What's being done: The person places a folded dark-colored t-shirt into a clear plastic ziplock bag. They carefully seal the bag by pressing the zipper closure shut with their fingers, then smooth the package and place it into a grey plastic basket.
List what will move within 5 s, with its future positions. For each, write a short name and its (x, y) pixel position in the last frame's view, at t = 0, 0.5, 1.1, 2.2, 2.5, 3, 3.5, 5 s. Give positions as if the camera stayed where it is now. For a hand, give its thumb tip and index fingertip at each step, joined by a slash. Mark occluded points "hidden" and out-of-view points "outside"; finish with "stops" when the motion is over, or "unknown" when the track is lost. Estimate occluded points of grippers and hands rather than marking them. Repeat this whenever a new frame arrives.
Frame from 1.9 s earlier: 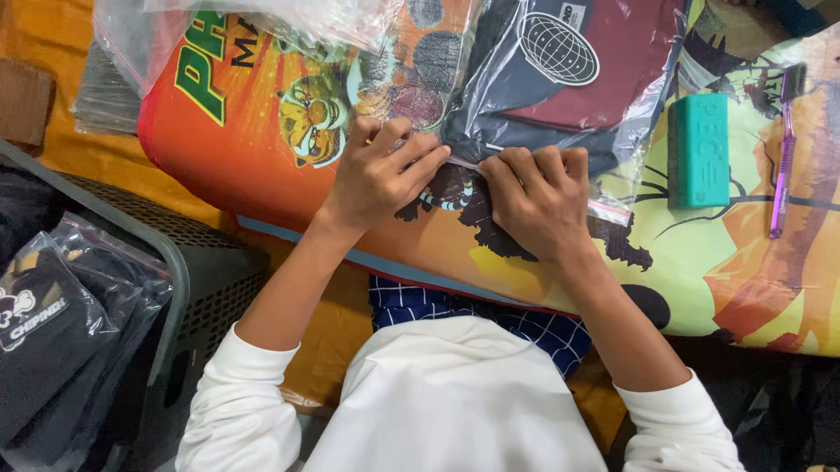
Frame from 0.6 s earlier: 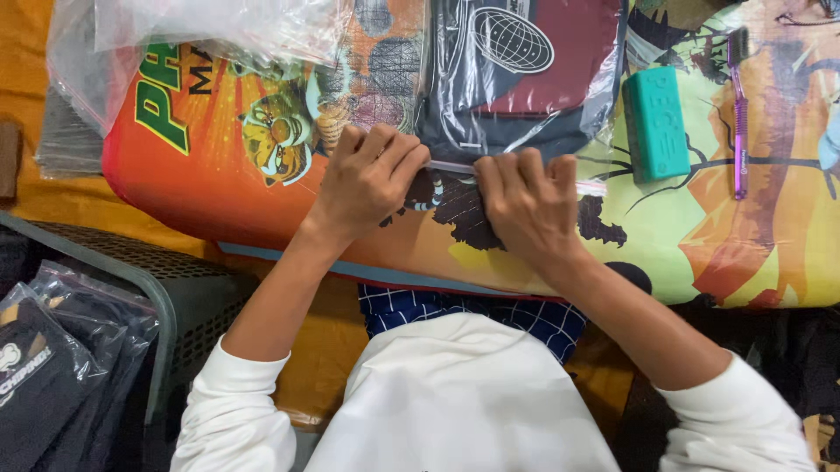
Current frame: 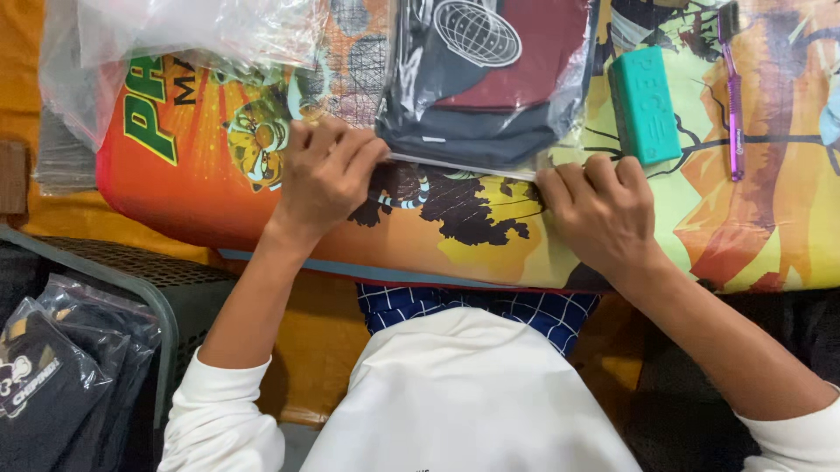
navy and maroon item in clear ziplock bag: (496, 42) (475, 46) (474, 43) (473, 41) (473, 40) (476, 39) stops
left hand: (384, 141)/(375, 147) (461, 176)/(461, 168) (523, 176)/(520, 180) (488, 171)/(489, 179) (482, 168)/(482, 175) (482, 168)/(474, 180) (468, 168)/(464, 176) (440, 149)/(432, 169)
right hand: (555, 171)/(555, 178) (527, 196)/(528, 188) (536, 187)/(535, 181) (540, 188)/(540, 187) (537, 190)/(538, 186) (515, 188)/(515, 185) (521, 182)/(520, 181) (490, 172)/(492, 178)

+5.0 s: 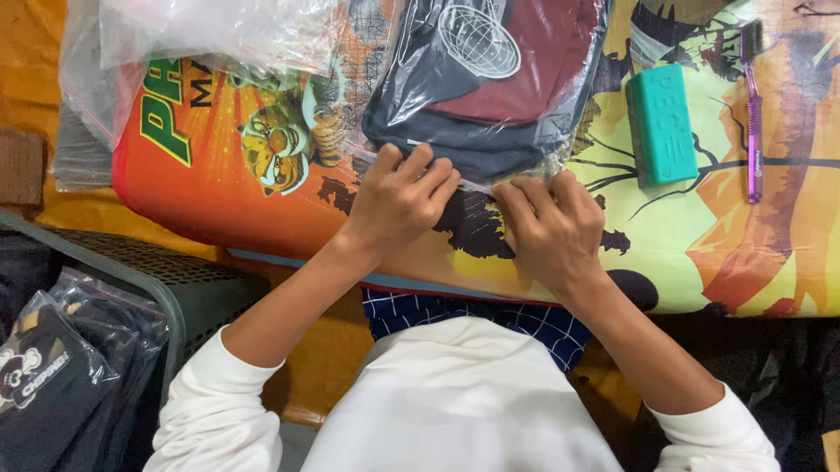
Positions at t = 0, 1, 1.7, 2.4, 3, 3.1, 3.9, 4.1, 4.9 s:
navy and maroon item in clear ziplock bag: (496, 52) (506, 51) (509, 50) (514, 48) (517, 45) (511, 42) (504, 35) (508, 32) (510, 40)
left hand: (452, 164)/(444, 183) (394, 162)/(387, 166) (436, 171)/(442, 170) (429, 174)/(433, 177) (513, 62)/outside (511, 63)/outside (509, 34)/outside (511, 28)/outside (507, 42)/outside
right hand: (502, 188)/(504, 194) (528, 196)/(522, 195) (490, 186)/(484, 187) (499, 184)/(501, 188) (512, 80)/(522, 15) (511, 82)/(519, 17) (517, 35)/outside (515, 28)/outside (616, 49)/outside

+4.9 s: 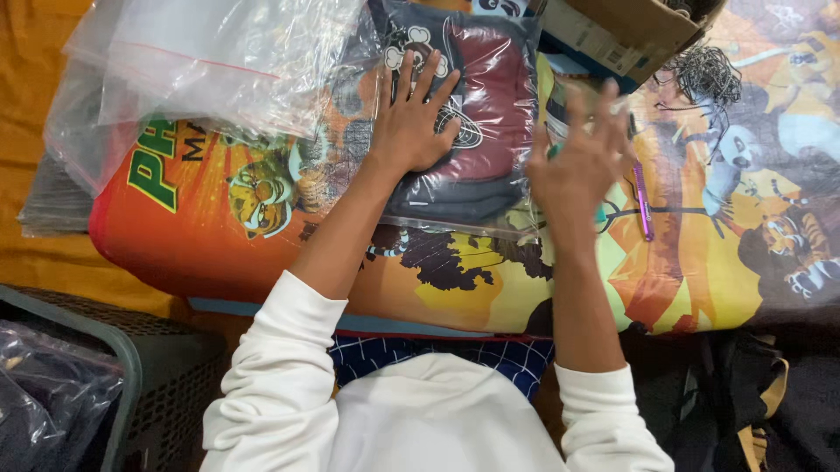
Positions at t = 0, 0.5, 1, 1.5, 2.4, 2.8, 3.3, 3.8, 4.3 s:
teal rectangular block: (593, 203) (572, 165) (485, 55) (425, 59) (470, 45) (464, 63) (434, 145) (558, 112) (601, 182)
left hand: (460, 119)/(456, 68) (463, 152)/(435, 96) (462, 244)/(447, 183) (462, 243)/(432, 175) (461, 244)/(432, 185) (461, 243)/(432, 190) (441, 222)/(391, 177) (441, 251)/(423, 186) (457, 178)/(470, 158)
right hand: (538, 126)/(571, 93) (548, 177)/(594, 132) (487, 77)/(495, 52) (431, 82)/(433, 58) (462, 82)/(446, 35) (447, 87)/(444, 52) (428, 161)/(413, 140) (549, 119)/(564, 88) (575, 183)/(617, 145)

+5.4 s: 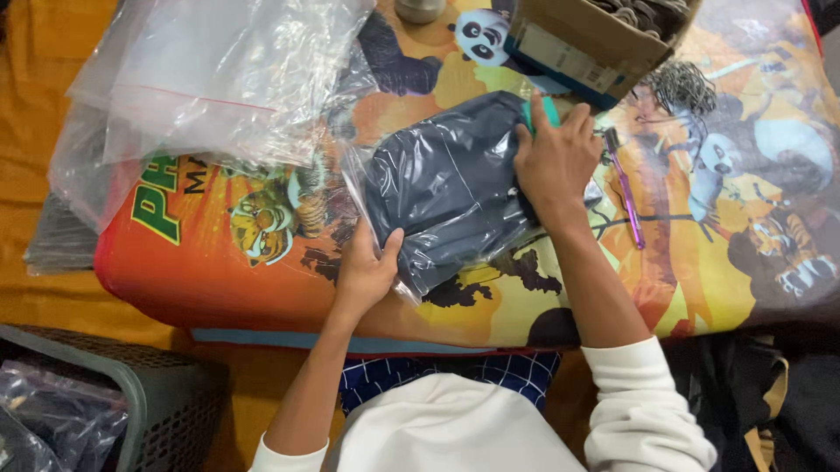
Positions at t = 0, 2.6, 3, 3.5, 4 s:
navy and maroon item in clear ziplock bag: (453, 190) outside outside outside outside
right hand: (513, 131)/(523, 98) outside outside outside outside

